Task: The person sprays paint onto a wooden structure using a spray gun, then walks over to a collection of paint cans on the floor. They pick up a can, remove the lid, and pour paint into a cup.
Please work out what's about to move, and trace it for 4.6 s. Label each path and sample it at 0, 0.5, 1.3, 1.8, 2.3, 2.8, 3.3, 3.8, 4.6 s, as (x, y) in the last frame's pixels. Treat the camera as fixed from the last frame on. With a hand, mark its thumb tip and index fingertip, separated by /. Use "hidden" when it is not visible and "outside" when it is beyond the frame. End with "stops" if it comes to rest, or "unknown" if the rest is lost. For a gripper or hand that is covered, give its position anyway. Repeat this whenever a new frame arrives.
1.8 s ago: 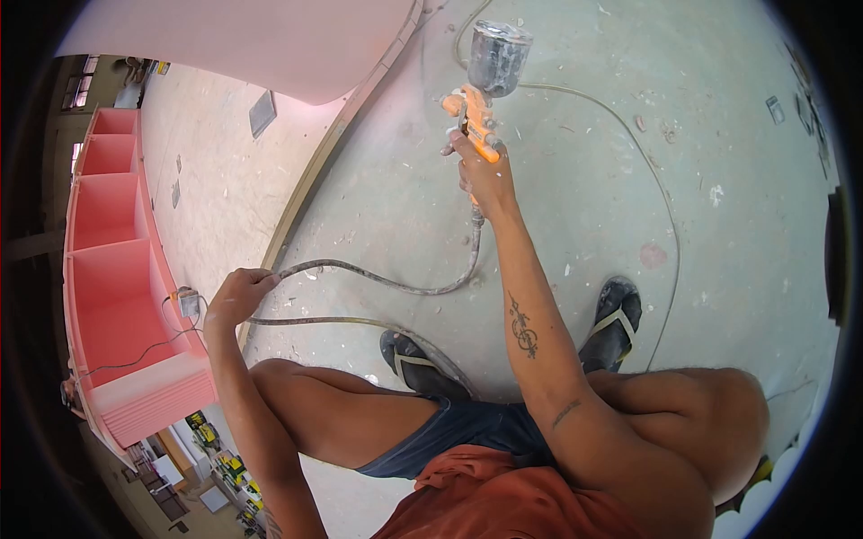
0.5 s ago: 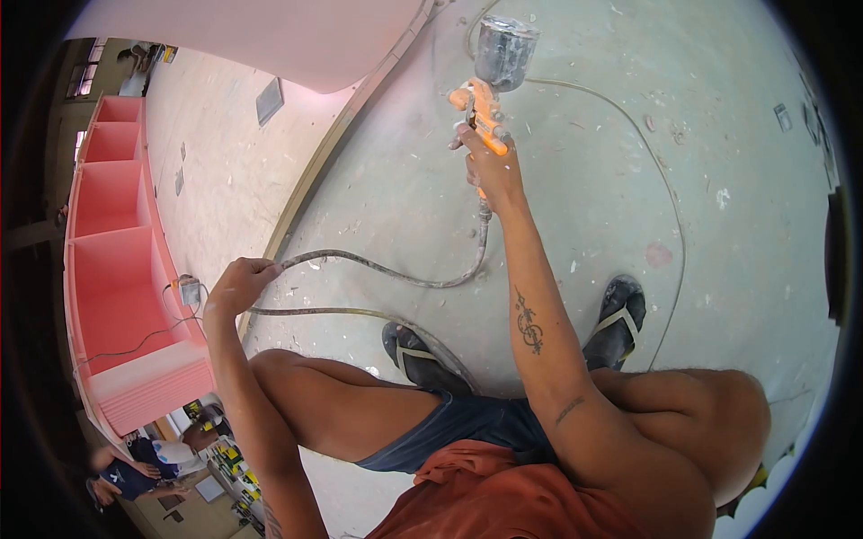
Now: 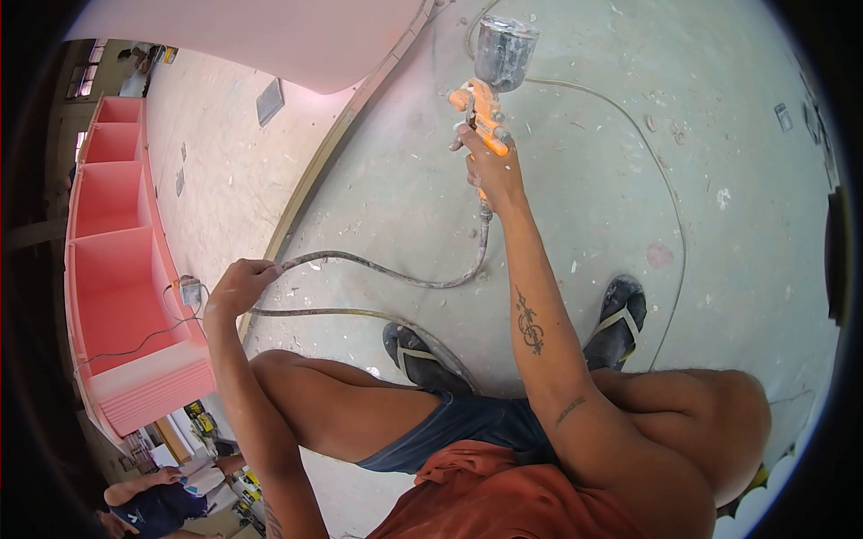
orange spray gun with metal cup: (484, 102) (483, 103) (482, 100) (462, 103) (367, 151) (328, 179) (324, 196) stops
long air hose: (337, 255) (336, 255) (327, 254) (323, 274) (320, 287) (335, 286) (340, 289) stops
round paint cup lid: (508, 27) (507, 27) (502, 29) (474, 30) (327, 74) (275, 107) (276, 131) stops
left hand: (280, 269)/(273, 272) (280, 270)/(274, 272) (278, 267)/(274, 275) (280, 267)/(277, 270) (282, 275)/(276, 281) (294, 285)/(287, 293) stops
right hand: (462, 132)/(462, 145) (464, 130)/(460, 148) (462, 129)/(457, 144) (445, 130)/(448, 141) (374, 183)/(384, 184) (339, 215)/(326, 183) (332, 231)/(345, 213) (336, 225)/(346, 218) (339, 224)/(350, 219)

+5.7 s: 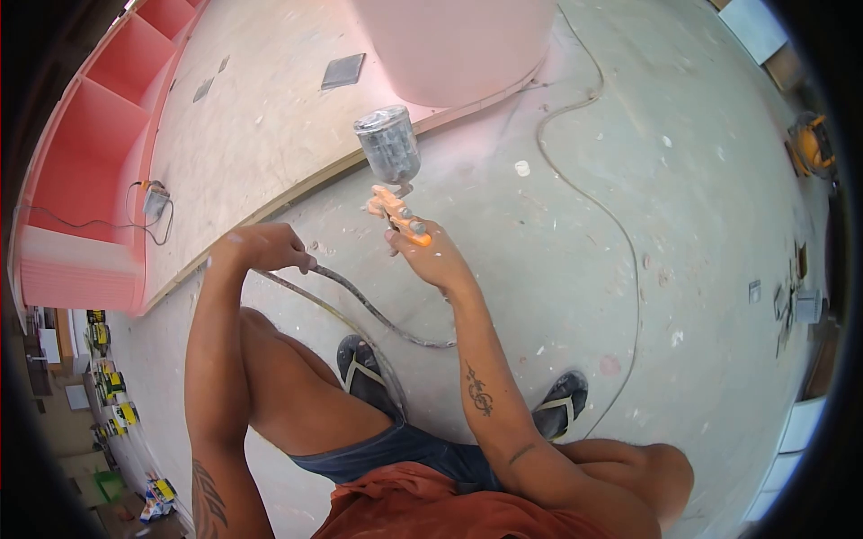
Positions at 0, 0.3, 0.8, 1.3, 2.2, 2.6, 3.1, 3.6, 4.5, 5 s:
orange spray gun with metal cup: (391, 201) (382, 203) (369, 158) hidden hidden hidden (35, 316) (92, 255) (117, 232) (120, 234)
long air hose: (351, 287) (349, 285) (302, 330) (129, 445) (152, 464) hidden (66, 370) (90, 310) (98, 301) (99, 302)
round paint cup lid: (382, 119) (373, 125) (369, 52) hidden hidden hidden (26, 277) (88, 215) (113, 203) (118, 203)
left hand: (310, 266)/(299, 266) (311, 262)/(298, 264) (276, 280)/(267, 280) (120, 475)/(152, 501) (166, 527)/(178, 525) unknown
right hand: (389, 234)/(393, 229) (385, 238)/(388, 238) (360, 206)/(375, 196) unknown

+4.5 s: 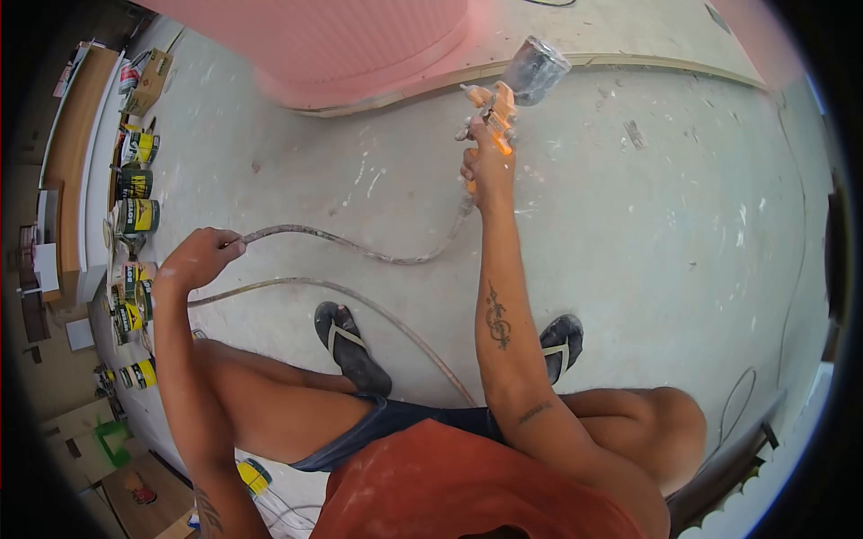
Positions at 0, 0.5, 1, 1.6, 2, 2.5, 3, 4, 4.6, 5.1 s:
orange spray gun with metal cup: (503, 104) (497, 109) (499, 117) (509, 116) (512, 114) (511, 108) (482, 111) (421, 132) (352, 157) (298, 200)
long air hose: (303, 229) (307, 231) (315, 234) (322, 232) (324, 233) (324, 228) (348, 246) (350, 261) (358, 276) (358, 276)
round paint cup lid: (549, 53) (543, 56) (545, 59) (555, 60) (556, 58) (555, 52) (505, 42) (397, 33) (309, 59) (224, 110)
left hand: (241, 247)/(236, 244) (243, 248)/(236, 248) (251, 254)/(242, 247) (257, 253)/(247, 247) (261, 254)/(249, 248) (259, 249)/(248, 245) (265, 257)/(257, 257) (272, 255)/(264, 251) (213, 118)/(213, 107) (240, 119)/(235, 80)
right hand: (477, 119)/(473, 133) (472, 128)/(469, 141) (473, 140)/(471, 150) (482, 139)/(479, 144) (485, 137)/(480, 149) (486, 132)/(479, 148) (474, 140)/(468, 145) (428, 173)/(440, 186) (370, 191)/(387, 202) (318, 231)/(303, 213)

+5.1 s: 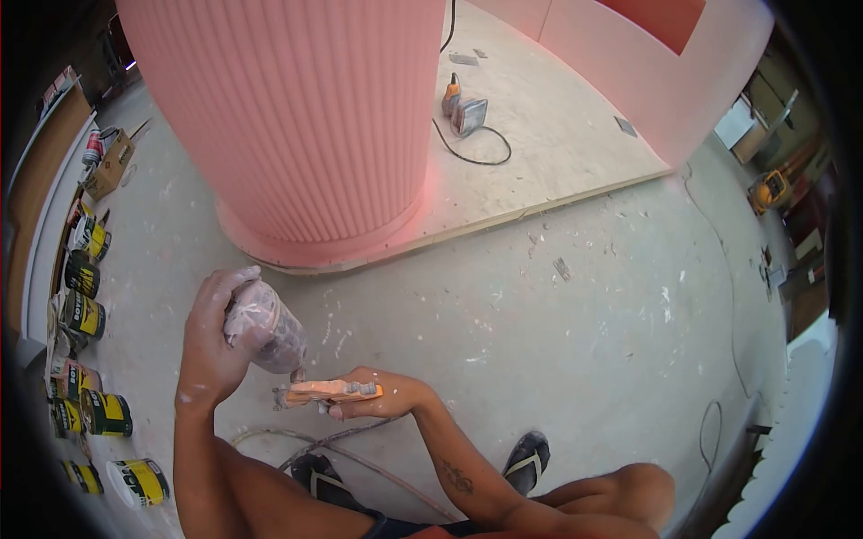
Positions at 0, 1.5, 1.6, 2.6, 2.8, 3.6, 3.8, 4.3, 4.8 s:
orange spray gun with metal cup: (307, 388) (319, 395) (321, 395) (289, 316) (110, 416) hidden hidden hidden hidden
round paint cup lid: (248, 313) (249, 327) (255, 330) (114, 158) hidden hidden hidden hidden hidden
left hand: (272, 330)/(250, 277) (270, 340)/(257, 291) (276, 341)/(261, 294) (132, 149)/(114, 136) unknown
right hand: (333, 417)/(310, 397) (348, 422)/(347, 414) (349, 420)/(349, 411) (304, 375)/(271, 349) outside/(152, 482) unknown

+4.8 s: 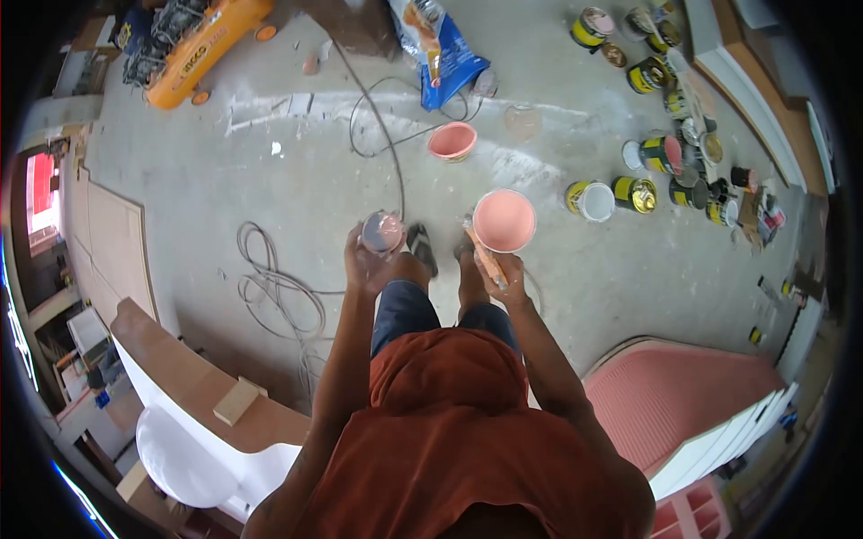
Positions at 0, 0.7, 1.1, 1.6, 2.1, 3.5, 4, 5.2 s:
orange spray gun with metal cup: (488, 247) (478, 202) (480, 185) (478, 170) (475, 158) (466, 148) (462, 150) (478, 207)
round paint cup lid: (383, 233) (398, 189) (408, 193) (408, 210) (407, 223) (397, 247) (393, 248) (352, 299)
left hand: (356, 225)/(380, 214) (381, 182)/(397, 175) (393, 188)/(407, 180) (393, 207)/(407, 199) (392, 219)/(404, 211) (384, 239)/(396, 236) (380, 240)/(390, 237) (331, 305)/(340, 285)
right hand: (480, 266)/(483, 252) (480, 213)/(479, 199) (486, 202)/(484, 187) (486, 185)/(485, 176) (487, 173)/(491, 171) (474, 169)/(478, 169) (468, 170)/(473, 171) (485, 236)/(486, 227)

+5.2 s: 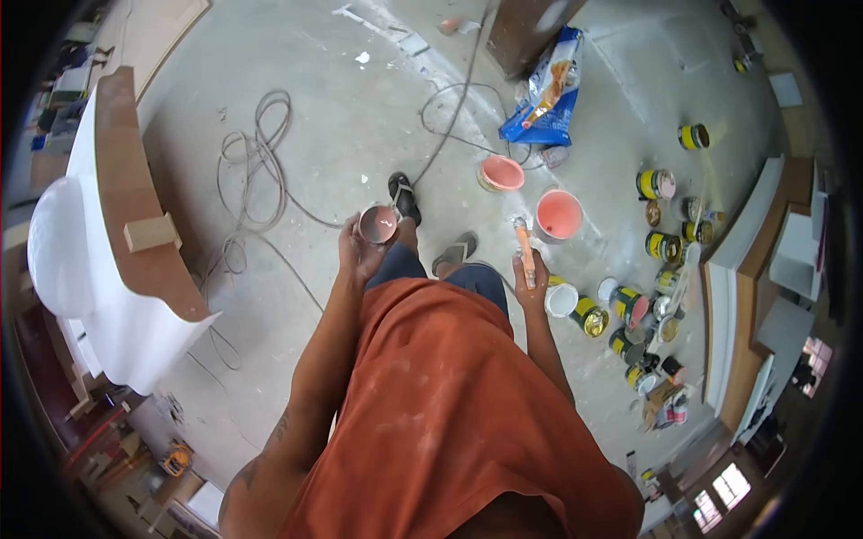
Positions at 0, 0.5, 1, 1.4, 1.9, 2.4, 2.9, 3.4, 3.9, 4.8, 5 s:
orange spray gun with metal cup: (529, 236) (405, 237) (164, 259) (143, 260) (139, 250) (146, 240) (160, 248) (164, 246) (167, 237) (181, 269) (210, 270)
round paint cup lid: (378, 224) (270, 240) (258, 369) (306, 384) (239, 329) (240, 327) (233, 319) (233, 319) (234, 323) (245, 379) (197, 345)
left hand: (357, 214)/(377, 205) (243, 240)/(256, 216) (253, 378)/(250, 367) (301, 399)/(300, 386) (236, 344)/(240, 331) (237, 340)/(240, 328) (228, 333)/(232, 321) (229, 334)/(232, 321) (230, 339)/(232, 324) (243, 391)/(236, 377) (191, 355)/(188, 338)
right hand: (518, 258)/(522, 253) (399, 276)/(401, 258) (176, 278)/(182, 274) (150, 271)/(156, 269) (143, 260)/(150, 258) (149, 248)/(154, 249) (162, 256)/(168, 255) (167, 255)/(173, 252) (172, 248)/(179, 246) (192, 290)/(194, 288) (223, 291)/(225, 287)

